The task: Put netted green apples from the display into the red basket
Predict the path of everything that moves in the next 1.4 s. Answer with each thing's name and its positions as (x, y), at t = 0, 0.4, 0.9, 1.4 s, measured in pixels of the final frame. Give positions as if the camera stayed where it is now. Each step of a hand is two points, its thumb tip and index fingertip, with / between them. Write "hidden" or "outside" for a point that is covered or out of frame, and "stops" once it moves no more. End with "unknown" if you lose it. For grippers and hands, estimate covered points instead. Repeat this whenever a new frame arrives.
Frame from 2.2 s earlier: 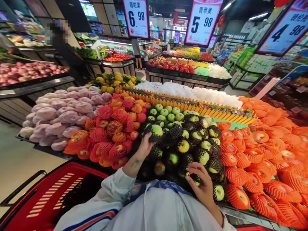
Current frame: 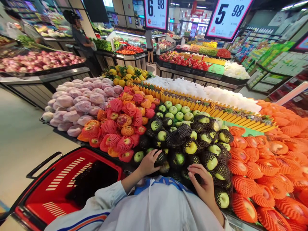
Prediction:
left hand: (161, 166)/(162, 151) (163, 170)/(164, 151) (169, 155)/(170, 147) (180, 139)/(179, 131)
right hand: (190, 173)/(187, 171) (191, 174)/(189, 173) (191, 178)/(188, 176) (194, 178)/(192, 176)

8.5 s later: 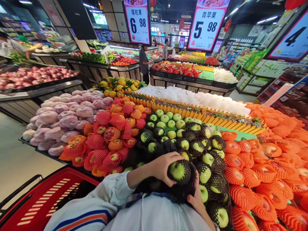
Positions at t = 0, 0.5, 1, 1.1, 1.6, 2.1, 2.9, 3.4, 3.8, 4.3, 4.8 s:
green apple in black foam net: (180, 172) (150, 122) stops
green apple: (171, 135) (171, 135) (171, 135) (171, 135) (171, 135) (171, 135) (172, 134) (172, 132) (174, 136) (175, 178) (176, 186)
black foam net sleeve: (167, 148) (167, 148) (167, 148) (167, 148) (168, 150) (177, 186) (191, 185) (190, 190) (190, 182) (189, 189) (184, 195)
left hand: (175, 185)/(186, 158) (156, 122)/(156, 111) (155, 128)/(155, 114) (156, 127)/(154, 113) (162, 156)/(169, 145) (179, 180)/(177, 180) (176, 132)/(174, 130) (178, 132)/(176, 128) (172, 126)/(177, 133) (175, 183)/(179, 173) (174, 190)/(178, 181)
right hand: (190, 197)/(192, 165) (192, 185)/(196, 162) (190, 181)/(192, 163) (189, 181)/(190, 164) (184, 186)/(182, 173) (194, 193)/(184, 173) (202, 191)/(190, 182) (195, 190)/(191, 187) (192, 188)/(190, 189) (181, 197)/(188, 188) unknown

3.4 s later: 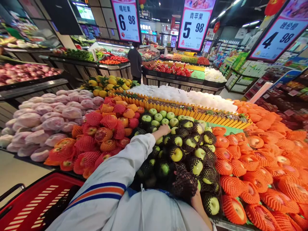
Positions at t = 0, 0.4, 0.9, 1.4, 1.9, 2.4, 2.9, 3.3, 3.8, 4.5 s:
green apple: (166, 130) (168, 133) (169, 173) (170, 179) (175, 176) (168, 172) (170, 174) (173, 176) (173, 177) (165, 125)
black foam net sleeve: (184, 183) (183, 175) (182, 182) (177, 187) (179, 182) (172, 179) (171, 179) (174, 179) (175, 180) (165, 125)
left hand: (172, 129)/(170, 126) (165, 123)/(171, 130) (169, 177)/(173, 167) (168, 184)/(172, 175) (172, 192)/(174, 173) (165, 179)/(168, 165) (170, 192)/(168, 167) (173, 197)/(175, 167) (173, 196)/(178, 168) (168, 132)/(170, 124)
right hand: (188, 183)/(185, 181) (186, 181)/(184, 182) (175, 190)/(182, 181) unknown

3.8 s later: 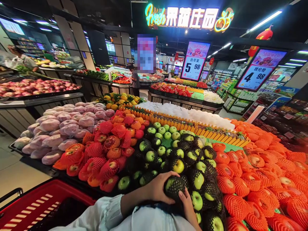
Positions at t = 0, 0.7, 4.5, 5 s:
green apple: (175, 188) (168, 138) hidden hidden
black foam net sleeve: (177, 189) (168, 138) hidden hidden
left hand: (175, 206)/(180, 177) (170, 145)/(172, 137) unknown
right hand: (180, 190)/(176, 183) (197, 187)/(190, 179) (141, 208)/(139, 210) (161, 202)/(165, 180)

